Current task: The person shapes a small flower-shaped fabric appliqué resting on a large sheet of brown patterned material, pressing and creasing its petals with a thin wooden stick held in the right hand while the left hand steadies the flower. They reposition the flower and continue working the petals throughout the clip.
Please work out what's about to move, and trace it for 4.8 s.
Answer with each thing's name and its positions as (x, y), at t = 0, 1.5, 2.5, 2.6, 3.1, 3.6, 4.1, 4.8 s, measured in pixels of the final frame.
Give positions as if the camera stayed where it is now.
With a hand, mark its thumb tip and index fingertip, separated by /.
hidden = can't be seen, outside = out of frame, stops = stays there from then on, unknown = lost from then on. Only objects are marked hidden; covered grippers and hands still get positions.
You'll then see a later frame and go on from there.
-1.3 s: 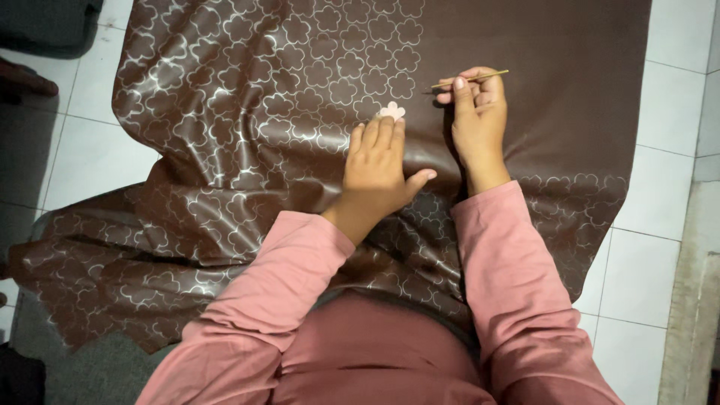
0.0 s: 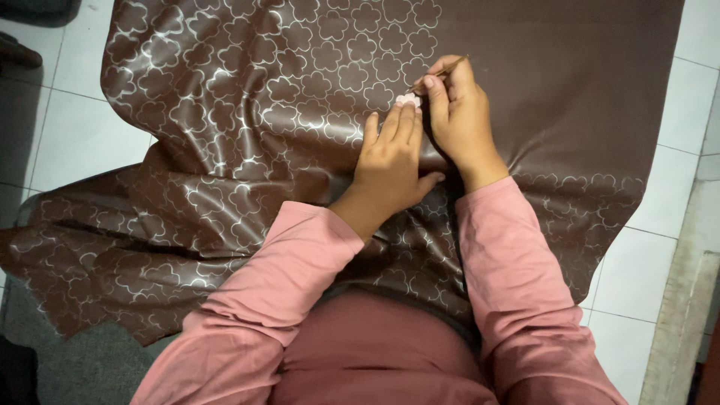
thin wooden stick: (439, 74) (431, 81) (444, 84) (447, 85) (441, 93) (439, 93) (433, 99) (428, 93)
left hand: (438, 179)/(416, 108) (438, 176)/(416, 108) (407, 101)/(408, 104) (407, 102)/(406, 105) (401, 99)/(406, 105) (401, 101)/(410, 103) (399, 101)/(408, 103) (393, 102)/(422, 83)
right hand: (432, 78)/(433, 71) (425, 80)/(428, 77) (437, 86)/(440, 83) (439, 86)/(443, 82) (434, 96)/(437, 92) (432, 100)/(438, 95) (425, 103)/(429, 98) (422, 98)/(426, 96)

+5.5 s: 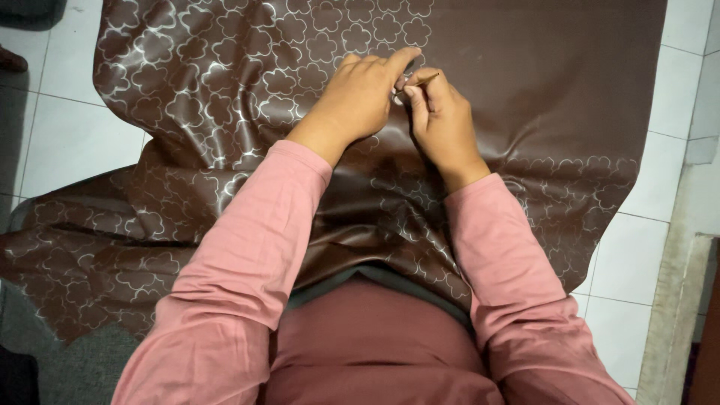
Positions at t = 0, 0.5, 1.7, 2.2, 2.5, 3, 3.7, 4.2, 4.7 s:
small pale pink flower cutout: (401, 96) (398, 92) (405, 91) (404, 92) (406, 88) (406, 87) (416, 96) (404, 107) (404, 103)
thin wooden stick: (419, 84) (420, 75) (455, 57) (475, 55) (471, 59) (439, 85) (446, 81) (434, 98) (530, 57)
left hand: (388, 88)/(413, 48) (396, 97)/(387, 11) (397, 101)/(396, 51) (401, 94)/(401, 80) (366, 79)/(354, 42) (374, 75)/(359, 26) (379, 62)/(359, 13) (373, 60)/(358, 18) (335, 9)/outside
right hand: (410, 86)/(413, 81) (410, 79)/(414, 74) (441, 53)/(445, 47) (465, 36)/(473, 36) (471, 51)/(467, 42) (413, 96)/(424, 82) (420, 96)/(438, 84) (411, 107)/(423, 103) (494, 64)/(521, 42)

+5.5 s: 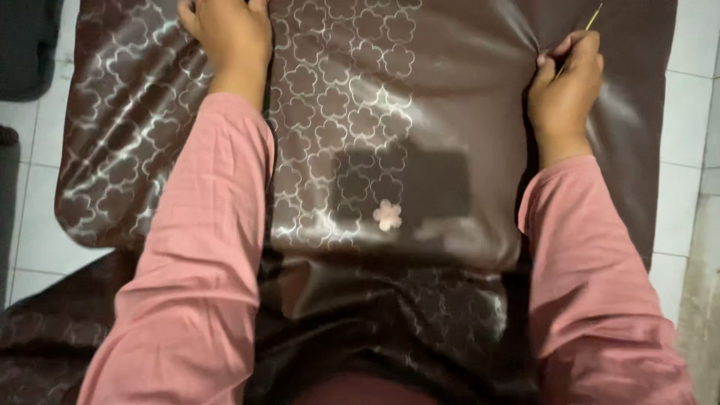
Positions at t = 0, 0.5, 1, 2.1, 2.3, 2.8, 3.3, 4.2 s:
small pale pink flower cutout: (387, 215) (387, 215) (387, 215) (388, 204) (375, 205) stops
thin wooden stick: (578, 39) (564, 36) (549, 32) (418, 189) (412, 196) (414, 193) (418, 192) (440, 174)

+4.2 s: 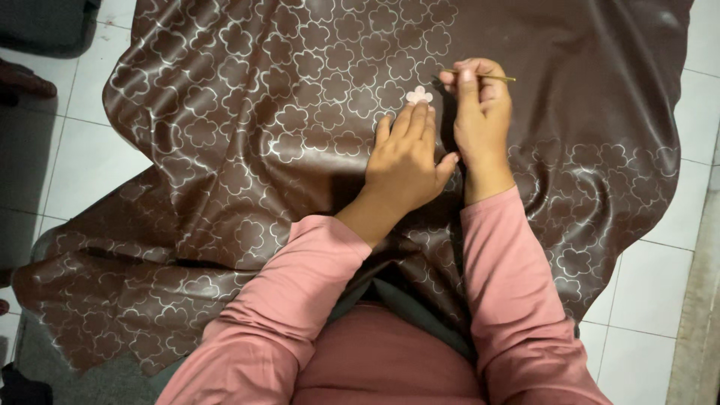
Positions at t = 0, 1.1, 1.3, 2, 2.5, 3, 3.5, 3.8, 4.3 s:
thin wooden stick: (479, 75) (461, 70) (448, 73) (441, 75) (449, 72) (457, 83) (454, 83) (453, 84) (459, 84)
left hand: (455, 158)/(429, 107) (454, 159)/(429, 107) (451, 159)/(428, 108) (447, 158)/(426, 107) (446, 159)/(425, 104) (443, 156)/(427, 111) (410, 98)/(417, 99) stops
right hand: (468, 70)/(462, 68) (446, 74)/(453, 65) (438, 79)/(441, 72) (432, 80)/(433, 76) (441, 75)/(444, 71) (448, 85)/(451, 80) stops

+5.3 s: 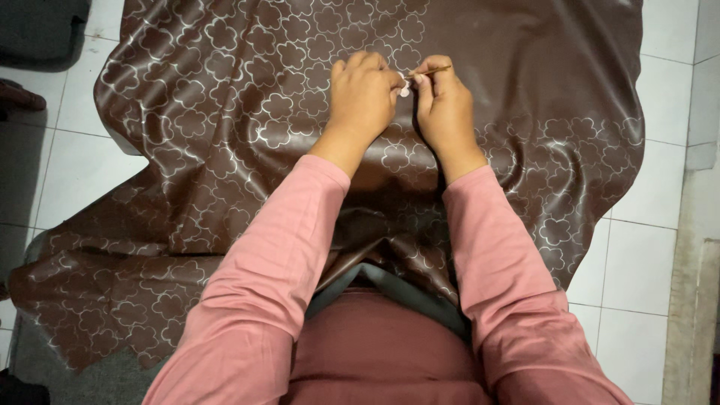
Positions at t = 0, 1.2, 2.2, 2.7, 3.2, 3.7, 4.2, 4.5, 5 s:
thin wooden stick: (429, 72) (428, 77) (420, 83) (422, 77) (418, 76) (410, 80) (411, 65) (415, 70) (411, 72)
left hand: (397, 88)/(402, 82) (399, 88)/(404, 81) (396, 90)/(402, 82) (392, 85)/(404, 81) (391, 84)/(402, 80) (387, 85)/(402, 78) (392, 90)/(398, 78) (395, 96)/(380, 35) (396, 96)/(364, 25)
right hand: (422, 74)/(423, 69) (420, 82)/(424, 77) (412, 87)/(416, 83) (413, 76)/(417, 69) (408, 82)/(411, 77) (400, 82)/(403, 77) (403, 74)/(410, 66) (408, 75)/(412, 68) (399, 75)/(405, 71)

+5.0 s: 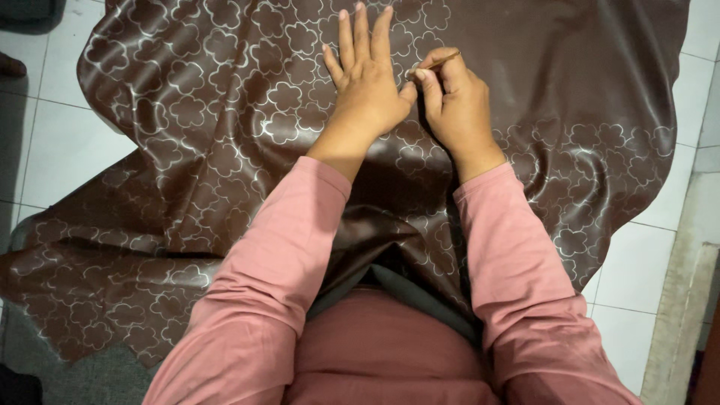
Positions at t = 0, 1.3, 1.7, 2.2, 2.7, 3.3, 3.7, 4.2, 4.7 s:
thin wooden stick: (434, 64) (441, 58) (441, 57) (442, 56) stops
left hand: (412, 88)/(383, 6) (410, 84)/(388, 16) (410, 84)/(392, 30) (412, 84)/(395, 50) (411, 87)/(398, 57) stops
right hand: (421, 68)/(427, 63) (429, 60)/(434, 55) (429, 59)/(435, 55) (430, 59)/(437, 54) stops

